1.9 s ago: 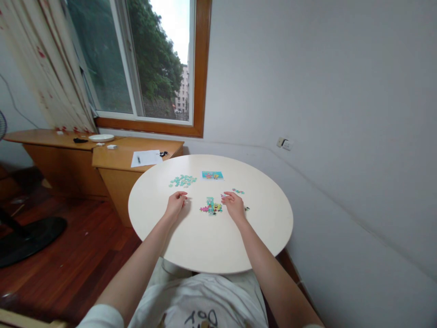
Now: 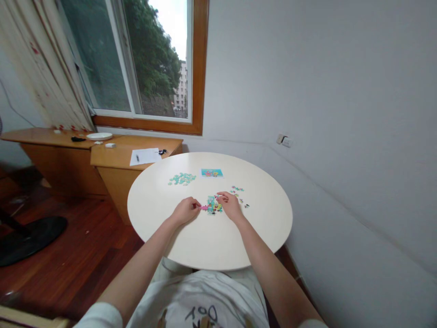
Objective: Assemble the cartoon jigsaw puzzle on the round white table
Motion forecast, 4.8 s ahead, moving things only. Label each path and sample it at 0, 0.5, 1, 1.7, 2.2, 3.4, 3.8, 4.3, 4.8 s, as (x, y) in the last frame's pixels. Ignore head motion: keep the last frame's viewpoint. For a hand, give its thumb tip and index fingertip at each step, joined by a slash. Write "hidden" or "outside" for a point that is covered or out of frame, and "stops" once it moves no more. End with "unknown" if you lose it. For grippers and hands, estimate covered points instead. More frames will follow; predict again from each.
pink and teal jigsaw piece: (217, 197) (210, 199) (208, 204) stops
right hand: (217, 199)/(216, 196) (211, 201)/(211, 200) (209, 202)/(208, 204) (209, 203)/(207, 204) (210, 202)/(207, 204) (208, 204)/(207, 199) (206, 203)/(207, 195) (208, 201)/(208, 194) (210, 197)/(206, 194)

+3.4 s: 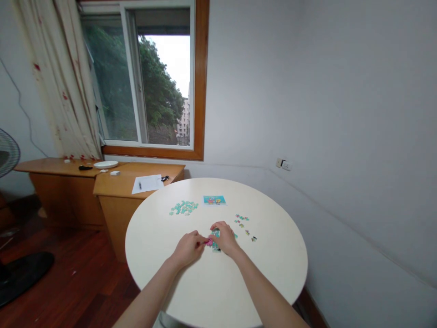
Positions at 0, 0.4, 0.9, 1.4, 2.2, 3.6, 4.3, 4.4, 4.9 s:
left hand: (203, 244)/(210, 243) (201, 245)/(210, 245) (201, 244)/(210, 243) (199, 239)/(206, 238) (189, 226)/(192, 225) (190, 226)/(191, 223) (194, 227)/(193, 224) (196, 226)/(194, 225) (200, 229)/(195, 230)
right hand: (212, 236)/(211, 231) (210, 236)/(211, 227) (212, 234)/(211, 225) (213, 229)/(210, 225) (200, 237)/(208, 224) (227, 222)/(221, 225) stops

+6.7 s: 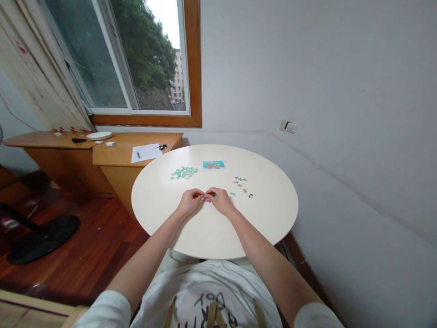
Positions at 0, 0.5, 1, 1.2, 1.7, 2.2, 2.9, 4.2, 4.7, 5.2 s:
right hand: (207, 196)/(204, 196) (208, 195)/(205, 195) (208, 196)/(205, 194) (208, 196)/(205, 194) (207, 196)/(205, 194) (210, 193)/(206, 191) (215, 190)/(210, 189) (223, 186)/(217, 185) stops

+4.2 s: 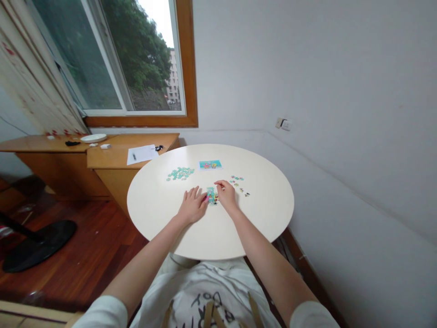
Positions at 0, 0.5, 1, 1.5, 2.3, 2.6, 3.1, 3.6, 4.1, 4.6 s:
right hand: (219, 186)/(214, 185) (218, 187)/(213, 186) (218, 188)/(211, 186) (216, 189)/(210, 188) (234, 181)/(232, 180) (233, 182)/(233, 182) (234, 185)/(234, 185) (232, 185)/(230, 185) (231, 183)/(229, 186) (234, 177)/(231, 178)

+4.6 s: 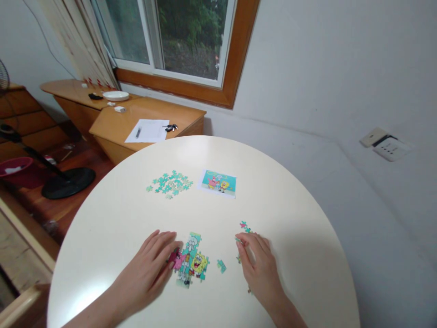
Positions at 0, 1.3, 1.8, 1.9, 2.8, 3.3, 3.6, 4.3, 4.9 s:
pink and teal cartoon-face jigsaw piece: (238, 239) (208, 205) (200, 201) (199, 201) (195, 209) stops
left hand: (169, 262)/(183, 244) (197, 278)/(210, 250) (194, 262)/(208, 240) (194, 261)/(208, 239) (190, 264)/(205, 236) stops
right hand: (241, 243)/(234, 239) (213, 206)/(209, 204) (202, 202)/(200, 198) (201, 202)/(200, 197) (197, 205)/(197, 207) (198, 207)/(196, 209) (198, 207)/(196, 209) (198, 208)/(196, 208) (199, 207)/(197, 205)

